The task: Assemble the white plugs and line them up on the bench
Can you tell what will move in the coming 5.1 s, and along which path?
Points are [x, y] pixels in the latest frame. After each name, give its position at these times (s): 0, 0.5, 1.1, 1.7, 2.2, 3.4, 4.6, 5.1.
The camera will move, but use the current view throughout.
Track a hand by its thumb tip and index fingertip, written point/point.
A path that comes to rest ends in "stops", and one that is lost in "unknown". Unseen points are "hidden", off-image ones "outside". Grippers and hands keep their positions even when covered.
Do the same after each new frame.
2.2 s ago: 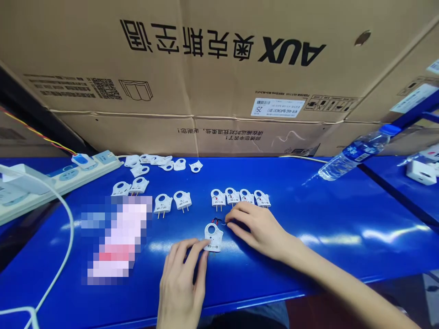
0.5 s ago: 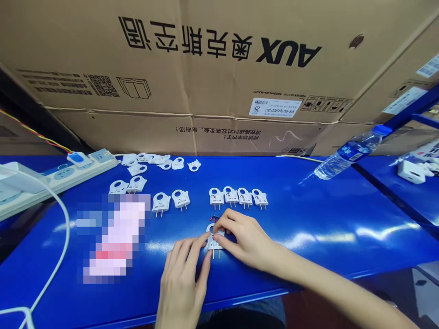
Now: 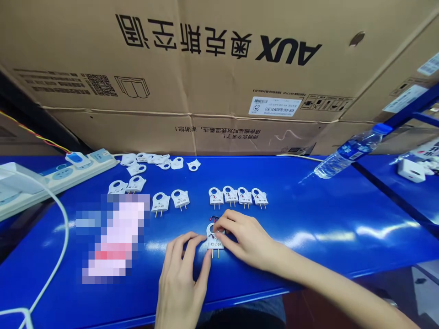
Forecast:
white plug with ring: [215, 238] [214, 237] [214, 239] [198, 196] stops
white plug with ring: [180, 198] [180, 198] [180, 198] [180, 198] [180, 198] [191, 223] [207, 225] [207, 224]
left hand: [207, 250]/[207, 238] [206, 250]/[205, 238] [203, 252]/[198, 236] [200, 250]/[198, 237] [194, 243]/[196, 230] [189, 236]/[192, 231] [200, 236]/[203, 228] [201, 236]/[199, 230]
right hand: [217, 233]/[214, 234] [219, 234]/[215, 234] [219, 252]/[218, 245] [200, 205]/[204, 201] [215, 215]/[212, 209] [216, 231]/[212, 226] [211, 219]/[209, 220] [207, 222]/[205, 222]

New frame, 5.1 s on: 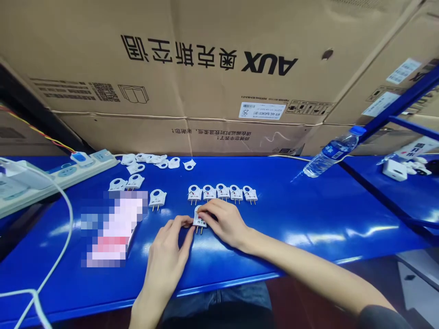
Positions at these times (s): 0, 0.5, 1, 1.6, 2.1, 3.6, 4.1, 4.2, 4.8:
white plug with ring: [200, 218] [202, 220] [202, 219] [202, 222] [203, 223] [176, 196] stops
white plug with ring: [158, 197] [158, 197] [158, 197] [158, 197] [158, 197] [158, 197] [158, 197] [158, 198] [166, 220]
left hand: [193, 227]/[191, 222] [192, 227]/[191, 216] [193, 231]/[203, 218] [190, 228]/[199, 215] [192, 228]/[196, 217] [170, 199]/[173, 199] [161, 209]/[159, 201] [161, 209]/[160, 203] [172, 230]/[168, 226]
right hand: [199, 215]/[197, 215] [201, 212]/[197, 213] [216, 209]/[208, 207] [210, 213]/[205, 209] [212, 212]/[205, 210] [208, 218]/[204, 218] [208, 220]/[204, 218] stops

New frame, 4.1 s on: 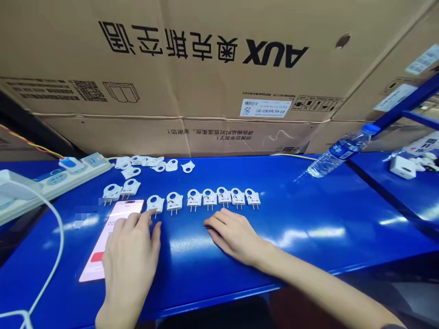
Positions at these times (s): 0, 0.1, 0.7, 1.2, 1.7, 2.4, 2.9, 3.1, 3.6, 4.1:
white plug with ring: [155, 205] [155, 205] [165, 228] [209, 239] [207, 239] [203, 236] [153, 226] [150, 218] [152, 207] [152, 209]
left hand: [158, 221]/[155, 211] [157, 221]/[157, 213] [170, 243]/[167, 237] [206, 249]/[203, 245] [207, 249]/[199, 238] [203, 254]/[206, 245] [154, 238]/[154, 235] [150, 228]/[150, 224] [152, 223]/[153, 212] [157, 232]/[156, 214]
right hand: [209, 230]/[204, 228] [209, 230]/[205, 228] [208, 232]/[204, 229] [208, 230]/[203, 228] [207, 236]/[202, 235] [215, 225]/[207, 225] [223, 245]/[214, 240] [228, 250]/[219, 236] [220, 254]/[218, 222] [220, 254]/[219, 224]

